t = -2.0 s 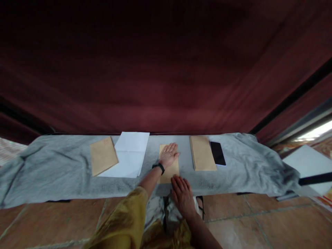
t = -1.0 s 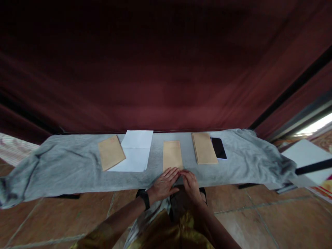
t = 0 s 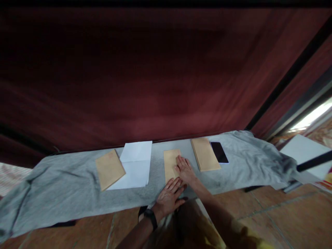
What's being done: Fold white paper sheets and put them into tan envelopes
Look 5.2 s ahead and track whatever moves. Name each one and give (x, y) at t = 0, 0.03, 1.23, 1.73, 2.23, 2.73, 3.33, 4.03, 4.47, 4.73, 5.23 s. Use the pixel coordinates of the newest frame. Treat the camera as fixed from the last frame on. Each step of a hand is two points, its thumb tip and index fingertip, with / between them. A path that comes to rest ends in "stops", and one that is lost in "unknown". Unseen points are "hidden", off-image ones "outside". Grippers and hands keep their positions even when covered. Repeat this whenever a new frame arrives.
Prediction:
left hand: (184, 203)/(186, 187) (184, 203)/(186, 187) (182, 161)/(181, 151) (183, 174)/(184, 166) (182, 200)/(183, 184) (182, 203)/(181, 187) (181, 201)/(183, 187) (175, 190)/(179, 182) (184, 166)/(182, 157) (184, 162)/(181, 152) (182, 181)/(184, 170)
right hand: (176, 167)/(176, 159) (177, 169)/(176, 161) (187, 196)/(181, 185) (187, 196)/(181, 185) (189, 196)/(182, 186) (181, 189)/(176, 181) (174, 164)/(175, 155) (182, 195)/(178, 184) stops

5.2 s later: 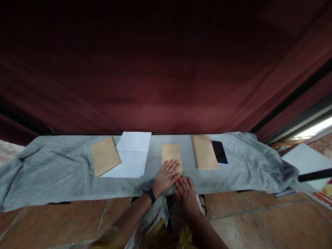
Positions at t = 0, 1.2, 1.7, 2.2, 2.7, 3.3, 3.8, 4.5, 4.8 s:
tan envelope: (172, 160) (172, 160) (172, 160) (172, 163) (172, 157) (177, 160) (206, 149) (206, 152) (207, 153)
left hand: (178, 177)/(181, 166) (168, 194)/(173, 182) (169, 191)/(171, 181) (168, 175)/(168, 173) (170, 176)/(166, 174) (176, 179)/(172, 176) (170, 178)/(169, 174) (163, 185)/(167, 183) (147, 181)/(146, 171)
right hand: (177, 191)/(173, 181) (172, 159)/(175, 151) (177, 192)/(177, 180) (182, 181)/(181, 174) (187, 180)/(184, 177) (185, 179)/(185, 183) (210, 166)/(211, 170) stops

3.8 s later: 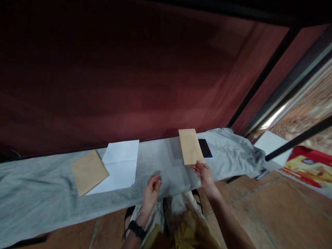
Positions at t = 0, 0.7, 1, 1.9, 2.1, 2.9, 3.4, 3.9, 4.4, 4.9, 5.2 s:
tan envelope: (191, 147) (192, 151) stops
creased white paper sheet: (119, 163) (119, 163) (119, 163) (117, 165) (122, 166) (158, 164) stops
left hand: (161, 180)/(160, 177) (155, 188)/(159, 186) (138, 188)/(136, 178) (125, 190)/(128, 183) (139, 185)/(142, 178) (159, 184)/(152, 174) (157, 179)/(157, 168) (154, 175)/(150, 166) (156, 161)/(157, 154) (154, 150)/(152, 145) (153, 151)/(153, 145)
right hand: (196, 162)/(198, 166) (198, 162)/(200, 165) (198, 164)/(199, 166) (196, 169)/(195, 171) (188, 171)/(187, 173) (175, 173)/(174, 169) (159, 174)/(156, 168) (165, 172)/(168, 162) (160, 157)/(158, 152) (159, 150)/(159, 145) (156, 149)/(155, 144)

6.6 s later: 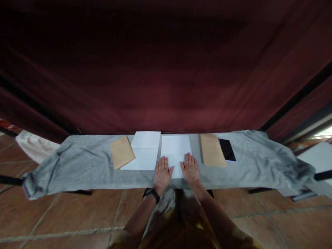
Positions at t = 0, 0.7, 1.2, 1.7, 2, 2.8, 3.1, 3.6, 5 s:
left hand: (172, 167)/(167, 158) (175, 177)/(174, 167) (177, 177)/(175, 168) (178, 154)/(178, 148) (180, 148)/(179, 142) (172, 142)/(170, 137) (178, 156)/(177, 148) (174, 166)/(174, 156) (166, 179)/(173, 172)
right hand: (183, 163)/(186, 155) (188, 176)/(191, 166) (186, 180)/(188, 170) (179, 163)/(179, 156) (180, 164)/(180, 156) (180, 142)/(183, 137) (181, 142)/(184, 137) (177, 161)/(178, 153) (189, 177)/(189, 167)

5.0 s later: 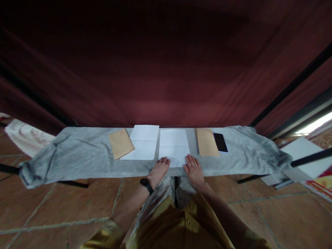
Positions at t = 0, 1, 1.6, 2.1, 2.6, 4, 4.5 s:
creased white paper sheet: (174, 147) (174, 147) (175, 152) (177, 138) (176, 146) (174, 148) (174, 148)
left hand: (164, 167)/(170, 162) (162, 153)/(158, 146) (162, 159)/(162, 159) (162, 139)/(159, 140) (167, 146)/(162, 141) (176, 140)/(174, 134) (171, 140)/(171, 134)
right hand: (185, 166)/(186, 158) (190, 153)/(189, 155) (190, 156)/(189, 156) (197, 134)/(197, 135) (191, 138)/(189, 137) (182, 154)/(183, 147) (174, 139)/(174, 135)

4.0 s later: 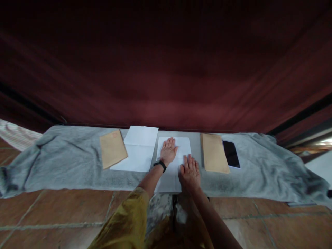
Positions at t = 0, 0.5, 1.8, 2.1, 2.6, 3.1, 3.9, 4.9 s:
left hand: (177, 148)/(175, 140) (172, 148)/(172, 140) (168, 179)/(163, 166) (175, 193)/(178, 179) (174, 185)/(175, 172) (166, 178)/(163, 165) (170, 152)/(167, 143) (172, 143)/(169, 136)
right hand: (184, 167)/(185, 157) (174, 147)/(175, 141) (184, 177)/(188, 166) (185, 175)/(189, 165) (175, 174)/(176, 164) (183, 178)/(188, 166) (179, 157)/(179, 149) (181, 146)/(183, 139)

